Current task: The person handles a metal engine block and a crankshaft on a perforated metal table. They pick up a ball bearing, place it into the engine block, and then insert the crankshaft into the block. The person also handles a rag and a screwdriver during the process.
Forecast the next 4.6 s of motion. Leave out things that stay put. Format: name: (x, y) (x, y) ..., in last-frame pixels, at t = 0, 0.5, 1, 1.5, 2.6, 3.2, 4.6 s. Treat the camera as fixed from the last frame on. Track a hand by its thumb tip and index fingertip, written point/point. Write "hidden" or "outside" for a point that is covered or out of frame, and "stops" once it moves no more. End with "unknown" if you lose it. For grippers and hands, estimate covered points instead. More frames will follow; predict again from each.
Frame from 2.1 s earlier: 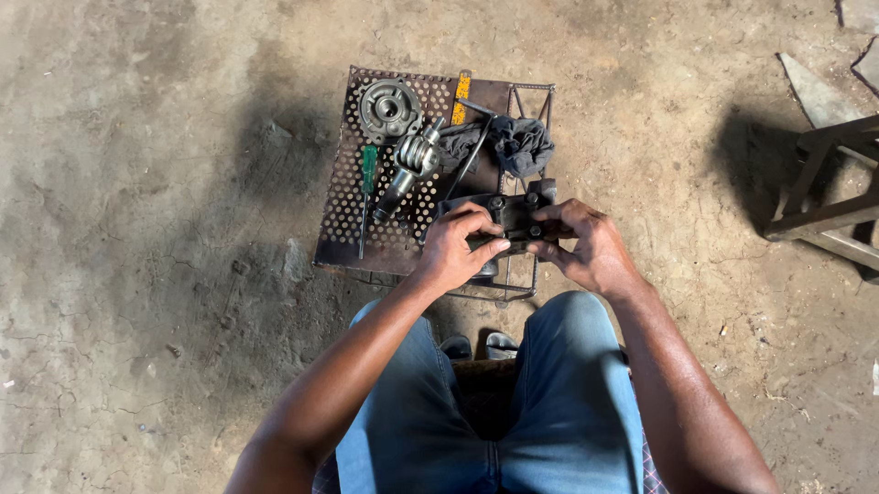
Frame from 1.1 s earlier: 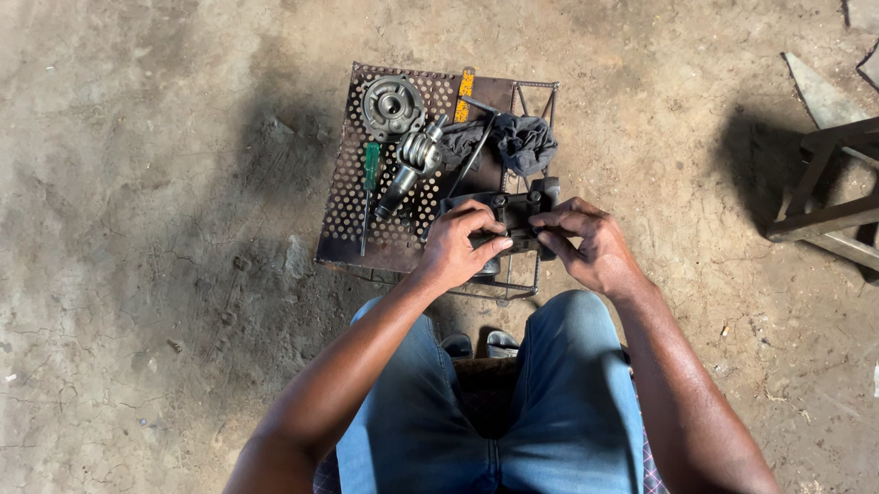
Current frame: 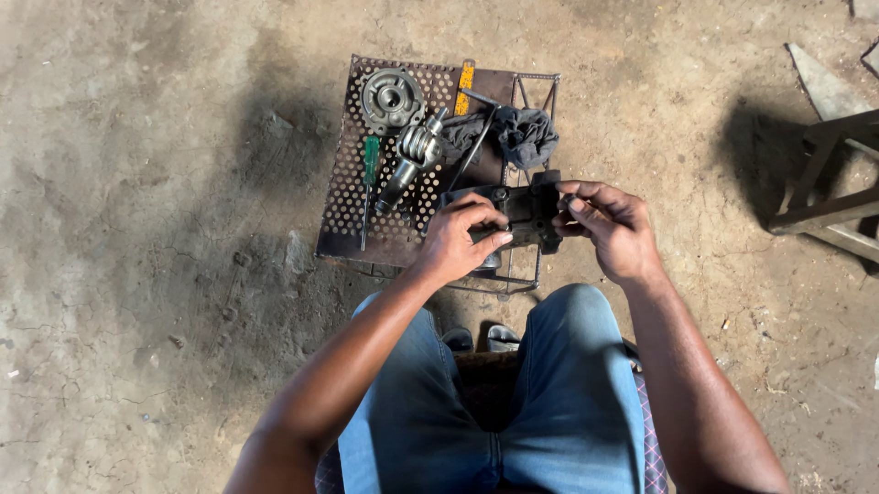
right hand: (575, 205)/(565, 191) (553, 218)/(551, 204) (564, 205)/(563, 196) (551, 206)/(550, 191) (542, 190)/(541, 180) stops

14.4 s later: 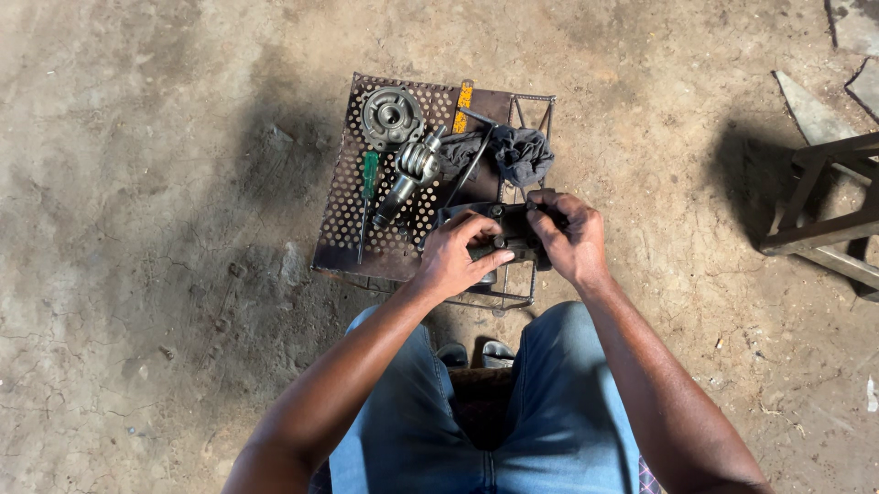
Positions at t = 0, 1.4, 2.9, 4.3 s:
small dark metal bolt: (500, 243) (503, 233) (501, 226) (497, 224)
left hand: (509, 255)/(495, 231) (510, 240)/(495, 228) (509, 233)/(497, 220) (497, 234)/(494, 222)
right hand: (531, 211)/(534, 197) (536, 212)/(536, 202) (560, 201)/(551, 202) (517, 257)/(505, 213)

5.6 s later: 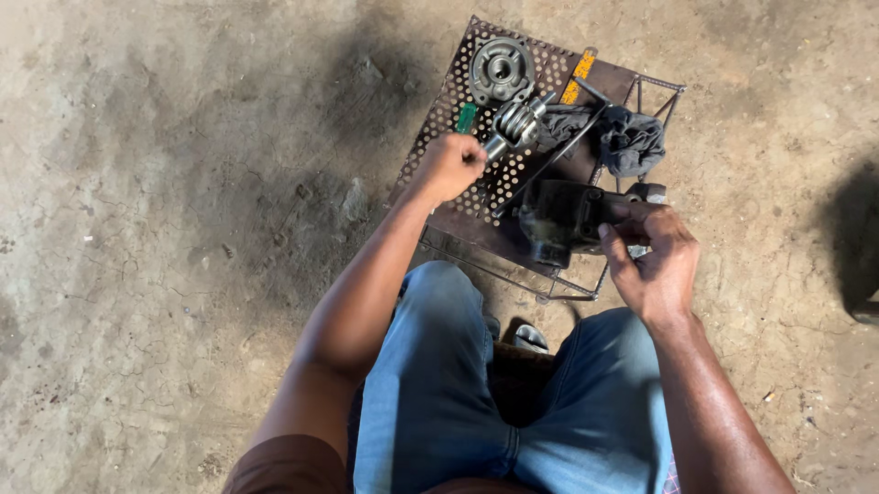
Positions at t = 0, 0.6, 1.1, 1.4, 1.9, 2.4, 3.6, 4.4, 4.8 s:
left hand: (480, 166)/(483, 159) (472, 190)/(478, 185) (482, 196)/(477, 185) (484, 197)/(476, 184) (484, 202)/(475, 189) (472, 197)/(470, 191) (467, 200)/(470, 191) (471, 209)/(472, 199) (467, 203)/(466, 197)

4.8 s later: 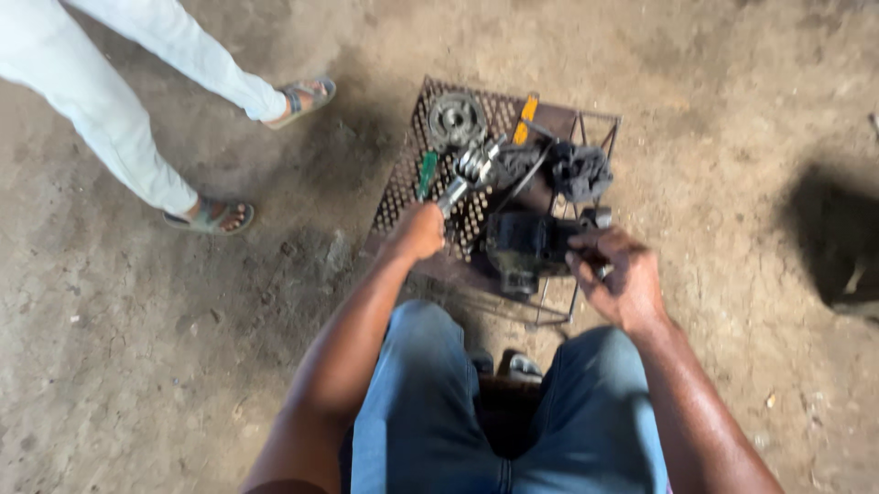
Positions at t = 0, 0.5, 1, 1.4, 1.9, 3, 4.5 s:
left hand: (440, 237)/(438, 232) (444, 235)/(448, 229) (446, 243)/(447, 237) (442, 241)/(442, 236) (541, 218)/(524, 213) (529, 213)/(534, 204) (531, 217)/(526, 210)
right hand: (576, 258)/(576, 242) (570, 257)/(573, 241) (575, 254)/(577, 239) (610, 230)/(610, 222) (578, 233)/(581, 216) (549, 271)/(574, 199) (544, 270)/(565, 203)

